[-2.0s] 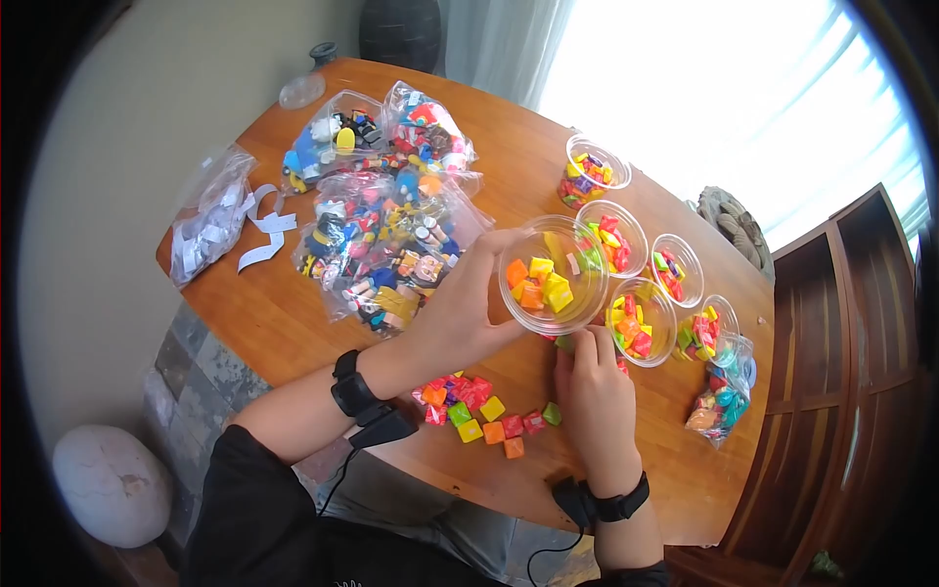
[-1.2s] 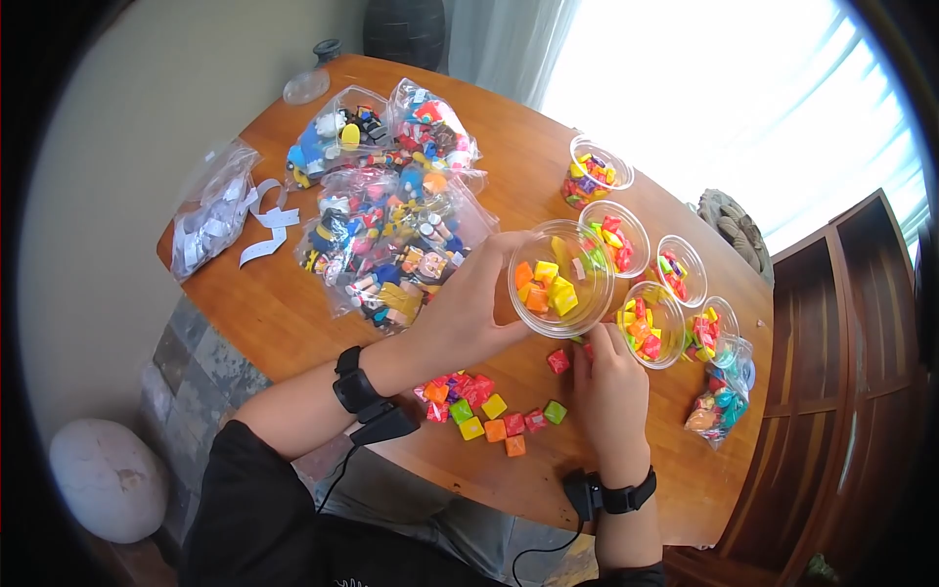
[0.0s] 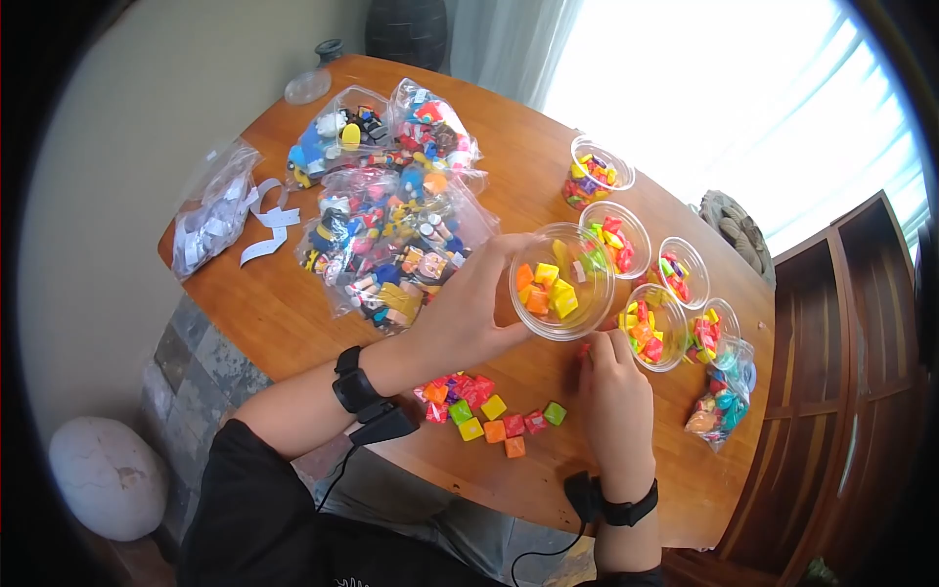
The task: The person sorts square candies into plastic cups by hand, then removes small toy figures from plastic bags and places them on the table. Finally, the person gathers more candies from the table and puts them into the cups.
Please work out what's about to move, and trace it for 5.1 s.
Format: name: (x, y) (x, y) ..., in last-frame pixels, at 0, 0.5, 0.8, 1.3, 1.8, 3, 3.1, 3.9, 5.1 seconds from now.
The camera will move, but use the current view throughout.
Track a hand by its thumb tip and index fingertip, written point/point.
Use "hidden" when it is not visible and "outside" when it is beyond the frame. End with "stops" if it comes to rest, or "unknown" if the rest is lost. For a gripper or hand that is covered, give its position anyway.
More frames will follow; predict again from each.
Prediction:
green square candy: (566, 357) (572, 353) (573, 358) (572, 362) (546, 364) (583, 370) (586, 371) hidden hidden
right hand: (590, 360)/(593, 347) (581, 372)/(586, 354) (587, 378)/(589, 358) (581, 388)/(587, 359) (553, 377)/(554, 352) (583, 345)/(568, 349) (558, 365)/(563, 358) (529, 399)/(561, 383) (512, 378)/(539, 385)

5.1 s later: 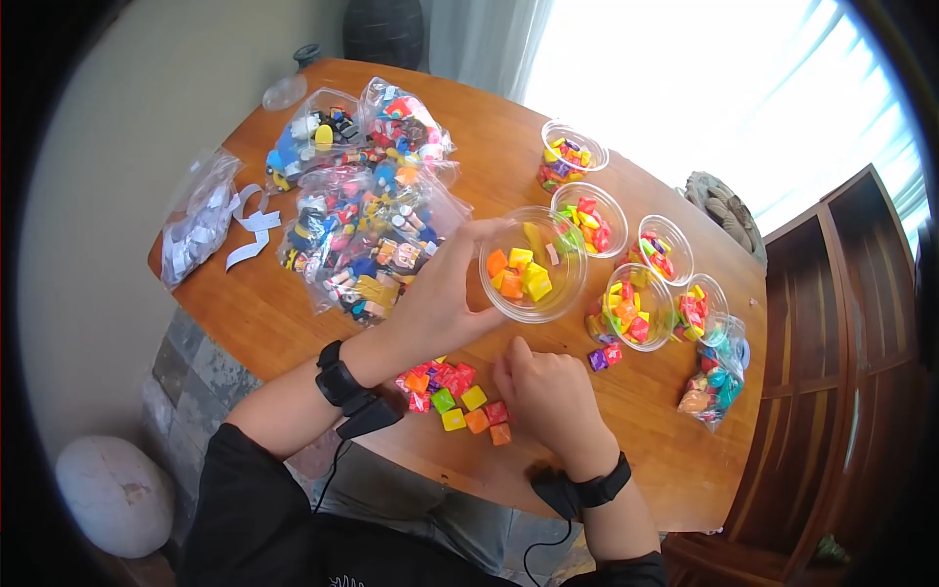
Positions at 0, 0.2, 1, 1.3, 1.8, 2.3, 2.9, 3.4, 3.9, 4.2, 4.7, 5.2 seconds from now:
clear plastic cup of candies: (531, 266) (532, 267) (548, 301) (521, 250) (524, 255) (528, 263) (530, 264) (530, 262) (533, 270) (549, 312) (544, 299) (549, 312)
red square candy: (531, 370) (532, 369) (560, 321) (544, 264) (545, 271) (549, 279) (549, 281) (549, 279) (550, 286) (556, 326) (553, 312) hidden
handful of square candies: (453, 395) (453, 395) (453, 395) (453, 395) (461, 379) (473, 373) (501, 353) (555, 344) (601, 341) (604, 358) (628, 339) (637, 347)
green square candy: (443, 401) (443, 401) (443, 401) (443, 401) (456, 378) (473, 374) (486, 364) (500, 353) stops
left hand: (520, 305)/(508, 224) (522, 313)/(507, 224) (526, 343)/(536, 260) (519, 306)/(497, 218) (517, 306)/(499, 218) (520, 307)/(505, 220) (524, 311)/(506, 223) (523, 308)/(504, 222) (520, 312)/(506, 225) (524, 339)/(535, 260) (522, 333)/(531, 251) (520, 340)/(538, 266)
right hand: (494, 364)/(521, 370) (503, 349)/(525, 368) (589, 383)/(599, 357) (471, 401)/(473, 350) (451, 394)/(441, 353) (463, 376)/(484, 346) (485, 352)/(502, 331) (562, 307)/(543, 331) (595, 335)/(599, 320) (592, 342)/(605, 323) (620, 334)/(631, 295) (597, 333)/(631, 304)

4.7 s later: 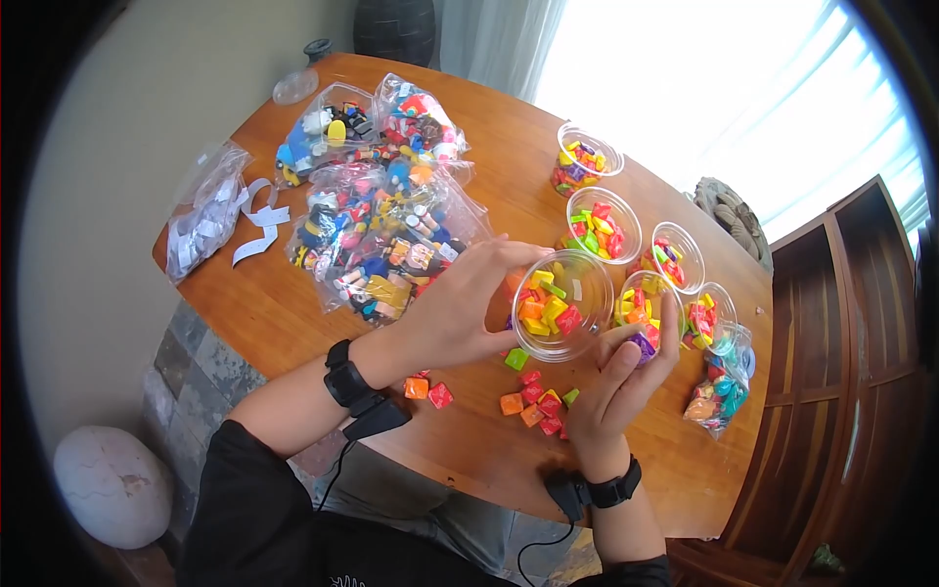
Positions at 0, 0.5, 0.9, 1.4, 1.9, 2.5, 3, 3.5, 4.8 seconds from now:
clear plastic cup of candies: (559, 305) (563, 318) (560, 310) (561, 325) (562, 320) (552, 281) (534, 249) stops
handful of square candies: (641, 348) (649, 355) (655, 361) (656, 349) (651, 373) hidden hidden hidden hidden
left hand: (534, 338)/(547, 256) (532, 345)/(555, 272) (533, 340)/(548, 264) (529, 344)/(557, 274) (529, 343)/(556, 272) (536, 335)/(542, 248) (540, 313)/(517, 222) stops
right hand: (634, 343)/(646, 303) (611, 341)/(646, 313) (660, 350)/(685, 314) (643, 361)/(656, 329) (641, 361)/(651, 347) (601, 362)/(640, 299) (524, 351)/(547, 313) (505, 360)/(520, 323) (503, 357)/(515, 331)

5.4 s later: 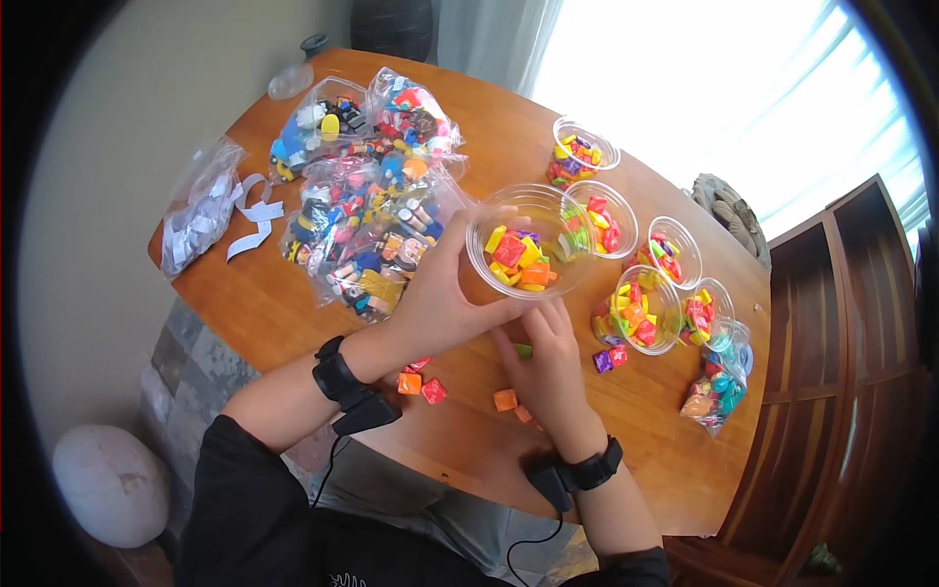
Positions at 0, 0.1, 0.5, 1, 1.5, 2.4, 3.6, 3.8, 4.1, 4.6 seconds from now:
clear plastic cup of candies: (528, 245) (531, 247) (515, 235) (553, 295) (545, 278) (531, 251) (543, 270) (554, 294) (556, 304) (524, 237)
green square candy: (522, 351) (522, 351) (522, 351) (522, 351) (522, 351) (522, 351) (624, 334) (664, 377) (561, 313) (544, 253)
purple and red candies: (506, 333) (507, 332) (511, 329) (570, 334) (536, 303) (529, 279) (534, 293) (538, 315) (538, 325) (523, 270)
left hand: (533, 302)/(512, 216) (533, 302)/(512, 218) (531, 295)/(502, 206) (533, 335)/(533, 247) (531, 325)/(524, 235) (529, 298)/(508, 209) (528, 308)/(518, 221) (530, 329)/(534, 243) (527, 339)/(545, 260) (530, 294)/(501, 206)
right hand: (496, 329)/(509, 309) (494, 331)/(505, 312) (506, 340)/(518, 326) (553, 352)/(573, 355) (578, 338)/(602, 329) (557, 350)/(583, 341) (602, 343)/(614, 356) (624, 364)/(640, 397) (603, 333)/(615, 324) (542, 377)/(547, 348)

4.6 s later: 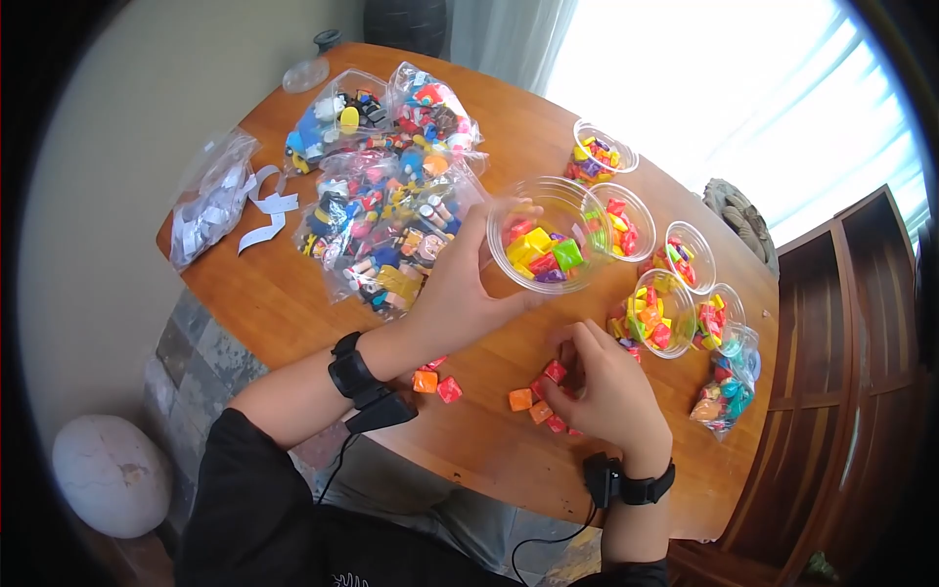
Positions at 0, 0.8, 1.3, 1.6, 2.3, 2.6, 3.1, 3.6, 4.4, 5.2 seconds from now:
clear plastic cup of candies: (547, 238) (553, 248) (556, 252) (574, 297) (563, 268) (562, 263) (563, 266) (576, 301) (565, 268) (579, 319)
green square candy: (568, 254) (570, 265) (570, 265) (581, 306) (576, 280) (575, 274) (576, 278) (581, 309) (572, 278) (582, 329)
purple and red candies: (546, 270) (550, 278) (550, 280) (558, 318) (554, 295) (553, 290) (553, 292) (559, 321) (552, 291) (559, 338)
red square candy: (555, 371) (555, 364) (572, 342) (682, 426) hidden hidden hidden hidden hidden hidden
red square candy: (538, 387) (538, 387) (538, 387) (538, 387) (538, 387) (538, 387) (551, 374) (652, 356) hidden hidden
orange square candy: (519, 399) (519, 399) (519, 399) (519, 399) (519, 399) (519, 399) (519, 399) (519, 399) (520, 399) (599, 299)
left hand: (552, 294)/(524, 205) (551, 302)/(534, 210) (553, 302)/(533, 213) (553, 333)/(559, 245) (553, 314)/(545, 230) (552, 305)/(538, 217) (551, 308)/(539, 221) (553, 336)/(560, 250) (554, 311)/(541, 224) (546, 347)/(573, 273)
right hand: (558, 378)/(564, 349) (550, 372)/(554, 349) (557, 362)/(558, 353) (650, 400)/(672, 437) (587, 349)/(592, 336) (542, 391)/(548, 363) (545, 380)/(549, 362) (623, 361)/(653, 358) (521, 410)/(534, 387) (609, 325)/(645, 306)

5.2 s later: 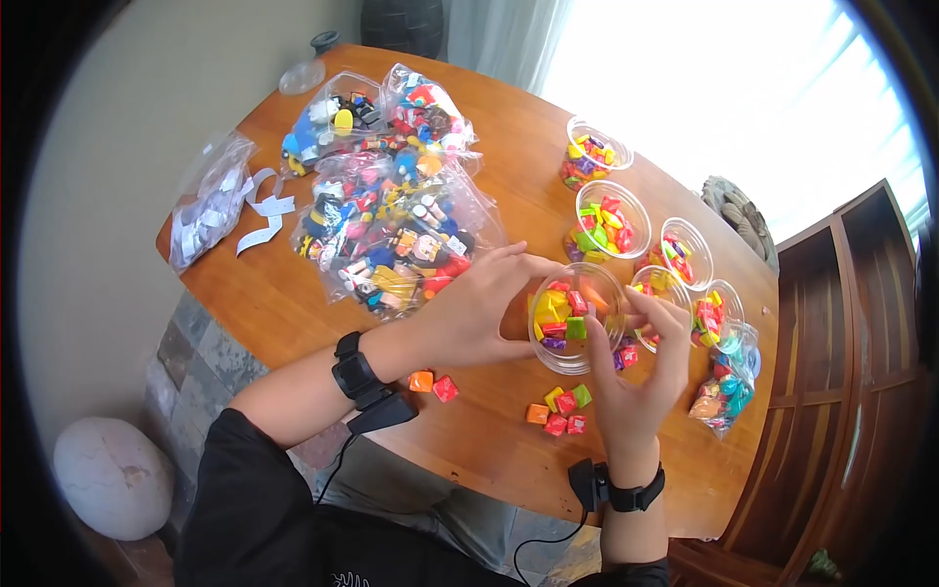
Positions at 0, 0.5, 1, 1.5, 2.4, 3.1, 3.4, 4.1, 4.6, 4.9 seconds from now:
clear plastic cup of candies: (574, 317) (556, 260) (560, 267) (570, 297) (567, 288) stops
green square candy: (577, 327) (569, 274) (570, 280) hidden hidden hidden hidden hidden hidden hidden
purple and red candies: (553, 336) (547, 288) (549, 295) (554, 320) hidden hidden hidden hidden hidden hidden
orange square candy: (593, 296) (548, 237) (552, 244) (563, 274) hidden hidden hidden hidden hidden hidden
orange square candy: (537, 414) (536, 409) (532, 396) (579, 311) hidden hidden hidden hidden hidden hidden
small pile of square candies: (568, 409) (568, 409) (568, 409) (568, 409) (568, 409) (569, 416) (560, 414) (503, 391) (518, 376) (523, 373)
left hand: (541, 345)/(567, 270) (544, 307)/(534, 218) (548, 314)/(539, 226) (547, 339)/(556, 251) (548, 341)/(539, 232) (507, 417)/(515, 341) (508, 420)/(514, 340) (499, 370)/(497, 299) (509, 352)/(509, 282) (500, 324)/(495, 258)
right hand: (603, 322)/(638, 303) (529, 410)/(546, 379) (532, 406)/(543, 391) (597, 333)/(617, 316) (543, 383)/(547, 367) (590, 400)/(631, 358) (527, 428)/(588, 374) (496, 401)/(509, 350) (507, 391)/(520, 340) (515, 387)/(525, 344)

